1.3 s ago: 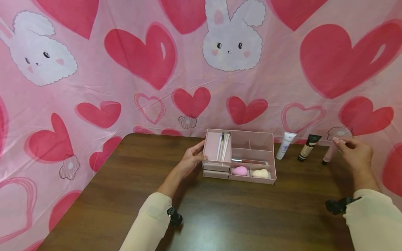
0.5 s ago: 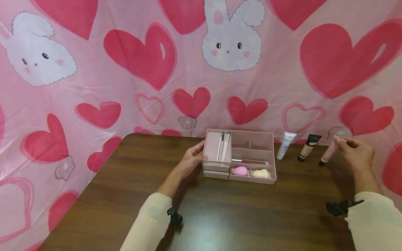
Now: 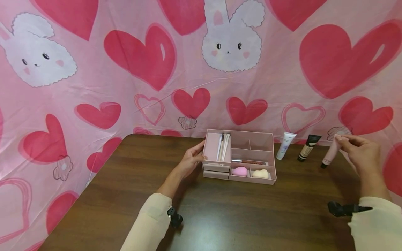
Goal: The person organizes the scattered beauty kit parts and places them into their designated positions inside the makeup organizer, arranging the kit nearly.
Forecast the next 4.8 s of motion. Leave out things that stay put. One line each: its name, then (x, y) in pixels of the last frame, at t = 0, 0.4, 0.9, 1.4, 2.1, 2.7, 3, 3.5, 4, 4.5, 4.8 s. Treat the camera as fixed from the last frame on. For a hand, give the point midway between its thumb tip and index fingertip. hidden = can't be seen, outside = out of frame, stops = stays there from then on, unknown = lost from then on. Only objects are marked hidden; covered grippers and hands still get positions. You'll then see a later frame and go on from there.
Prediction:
pink cosmetic tube with black cap: (330, 152) (330, 153) (316, 150) (304, 148) (285, 143) (270, 137) (262, 135) (247, 135) (239, 138) (237, 142) (237, 142)
right hand: (340, 136) (340, 136) (323, 133) (309, 132) (289, 128) (272, 123) (265, 122) (250, 122) (241, 127) (237, 134) (236, 134)

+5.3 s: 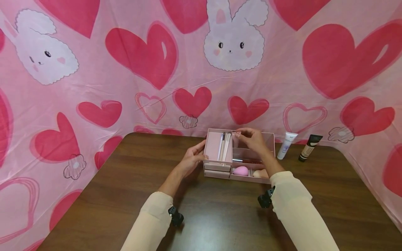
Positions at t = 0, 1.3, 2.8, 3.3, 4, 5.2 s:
right hand: (237, 134) (258, 128) (326, 129) (322, 133) (318, 137) (324, 126)

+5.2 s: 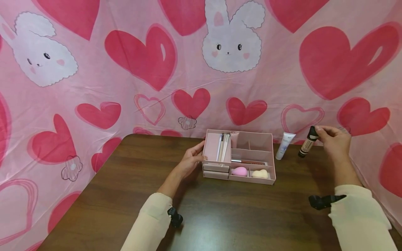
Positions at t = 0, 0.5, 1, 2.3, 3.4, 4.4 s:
black and beige foundation tube: (308, 142) (305, 137) (293, 133) (260, 137) (254, 143) (254, 143)
right hand: (321, 126) (316, 119) (302, 115) (267, 123) (258, 134) (261, 133)

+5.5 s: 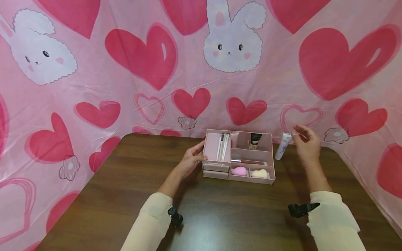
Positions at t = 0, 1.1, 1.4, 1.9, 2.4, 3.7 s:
white cream tube: (283, 146) (283, 146) (284, 146) (287, 144) (290, 135) hidden
right hand: (296, 129) (289, 137) (290, 136) (293, 134) (298, 123) unknown

